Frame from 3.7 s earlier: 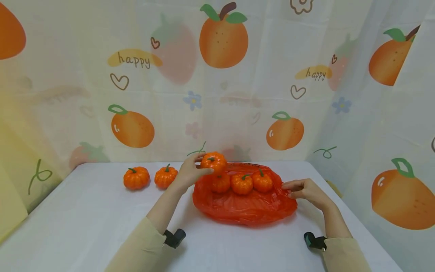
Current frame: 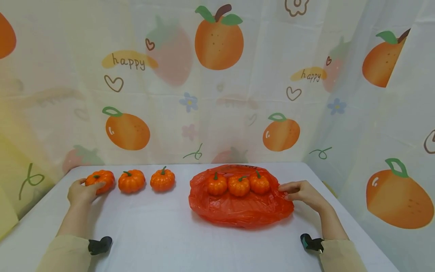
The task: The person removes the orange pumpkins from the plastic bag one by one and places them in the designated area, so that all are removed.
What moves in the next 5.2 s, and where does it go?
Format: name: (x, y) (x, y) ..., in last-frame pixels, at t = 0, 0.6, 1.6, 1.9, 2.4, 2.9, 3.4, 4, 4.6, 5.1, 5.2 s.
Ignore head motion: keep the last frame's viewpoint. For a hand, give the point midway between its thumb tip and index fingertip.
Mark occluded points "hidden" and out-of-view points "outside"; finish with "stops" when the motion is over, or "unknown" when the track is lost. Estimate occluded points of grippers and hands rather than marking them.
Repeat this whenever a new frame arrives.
left hand: (89, 179) (89, 179) (85, 179) (85, 172) (101, 160) (131, 148) (164, 148) (202, 157) (221, 172) (218, 176) (218, 176)

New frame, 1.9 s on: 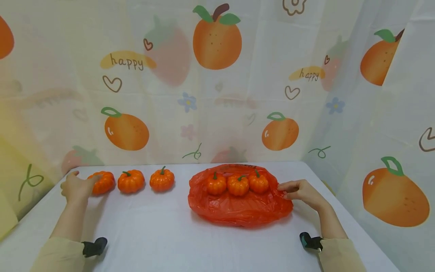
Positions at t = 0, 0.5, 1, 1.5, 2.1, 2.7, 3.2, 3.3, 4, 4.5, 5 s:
left hand: (84, 173) (100, 160) (130, 148) (163, 148) (201, 157) (220, 171) (217, 176) (217, 176) (217, 178) stops

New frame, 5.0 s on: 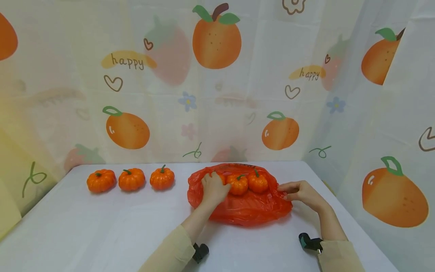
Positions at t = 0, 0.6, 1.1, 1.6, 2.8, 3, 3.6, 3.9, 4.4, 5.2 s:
small orange pumpkin: (218, 181) (219, 181) (218, 182) (218, 184) (218, 189) (218, 187) (211, 178) (198, 175) (177, 174) (160, 186)
left hand: (219, 179) (214, 181) (210, 183) (211, 183) (213, 183) (214, 182) (206, 175) (193, 171) (172, 170) (154, 182)

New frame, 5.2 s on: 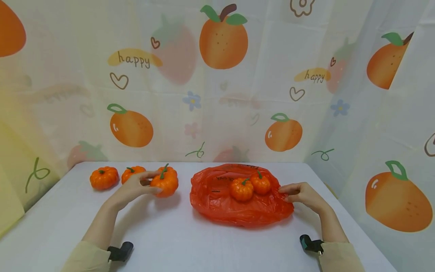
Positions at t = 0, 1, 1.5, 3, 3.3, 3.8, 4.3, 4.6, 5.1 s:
small orange pumpkin: (164, 184) (160, 197) stops
left hand: (158, 180) (155, 193) (154, 195) (157, 180) (161, 175) (178, 171) (201, 173) (213, 177) (224, 180)

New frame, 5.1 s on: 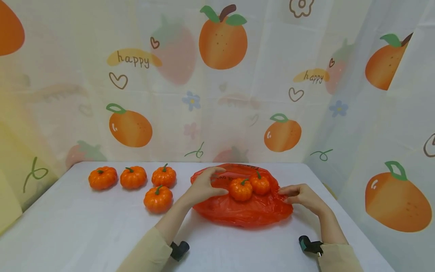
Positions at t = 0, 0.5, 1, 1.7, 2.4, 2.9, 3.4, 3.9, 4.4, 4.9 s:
small orange pumpkin: (241, 190) (241, 190) (241, 189) (241, 189) (241, 189) (242, 191) (242, 189) (242, 187) (238, 183) (229, 176)
left hand: (223, 180) (234, 179) (238, 180) (239, 182) (236, 185) (236, 186) (237, 185) (236, 183) (232, 179) (224, 174)

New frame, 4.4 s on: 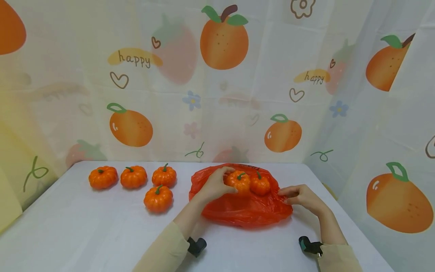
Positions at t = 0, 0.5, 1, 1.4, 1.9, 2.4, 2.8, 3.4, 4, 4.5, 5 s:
small orange pumpkin: (239, 183) (230, 176) (216, 171) (196, 167) (175, 166) (160, 169) (146, 172) (134, 179) (129, 187) (126, 194) (126, 197)
left hand: (233, 179) (224, 174) (210, 168) (189, 164) (169, 163) (153, 166) (141, 169) (129, 176) (123, 185) (121, 189) (119, 193)

